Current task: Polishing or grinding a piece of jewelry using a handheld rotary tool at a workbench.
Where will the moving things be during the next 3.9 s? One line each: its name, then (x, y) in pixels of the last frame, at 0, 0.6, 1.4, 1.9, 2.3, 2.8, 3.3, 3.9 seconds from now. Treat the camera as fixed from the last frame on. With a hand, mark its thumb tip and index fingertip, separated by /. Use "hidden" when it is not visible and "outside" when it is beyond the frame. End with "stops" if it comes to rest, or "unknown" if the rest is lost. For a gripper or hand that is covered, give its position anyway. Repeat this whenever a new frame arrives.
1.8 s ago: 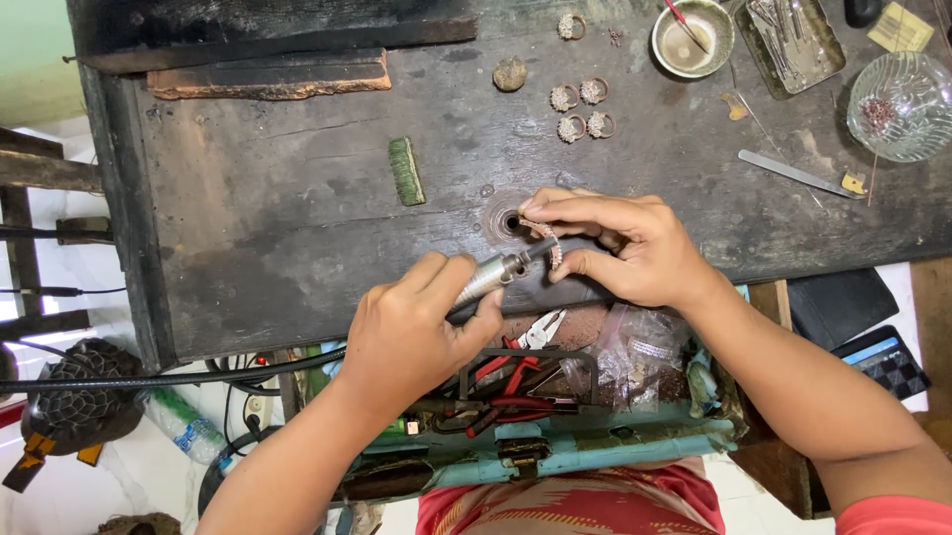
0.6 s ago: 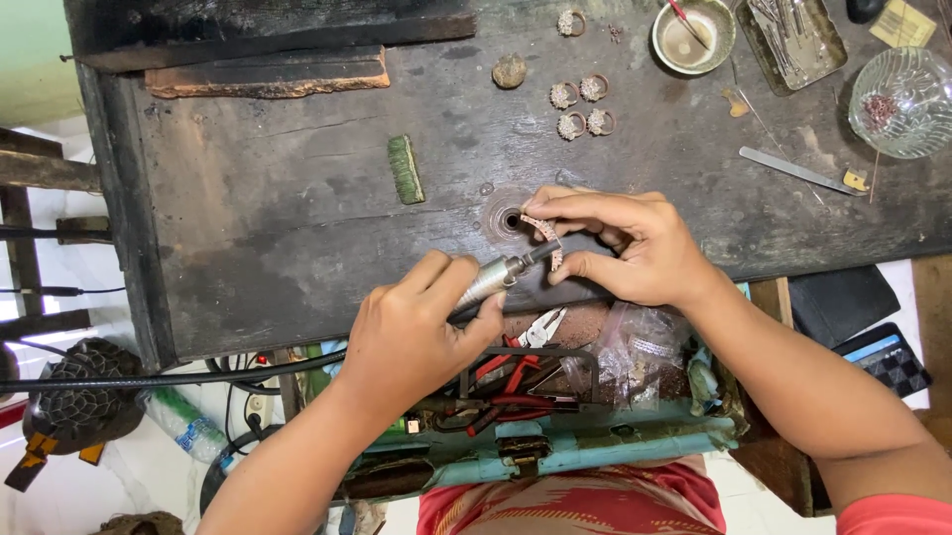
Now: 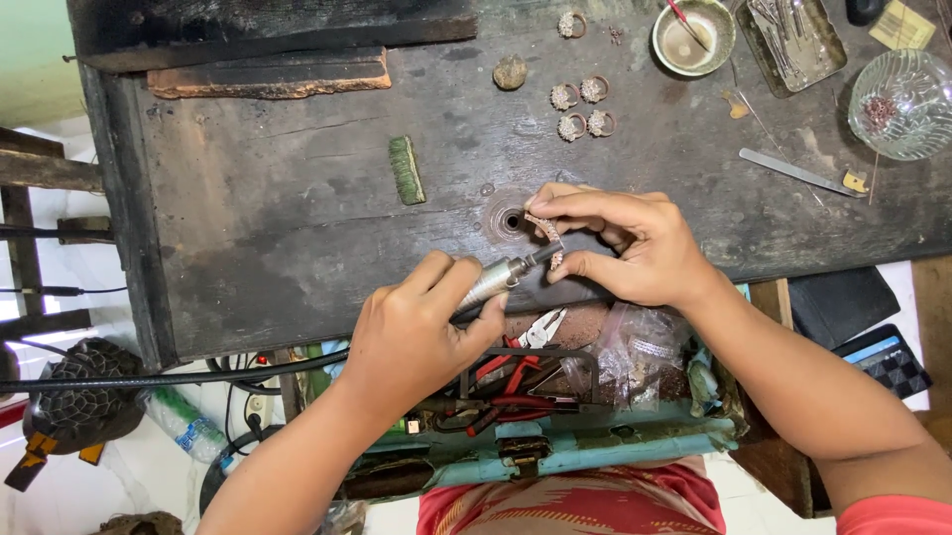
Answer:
right hand: (545, 267)/(542, 208) (545, 271)/(546, 210) (543, 272)/(546, 209) (543, 274)/(561, 186) (540, 278)/(559, 190) (541, 277)/(562, 187) (543, 276)/(564, 191) (547, 277)/(563, 201)

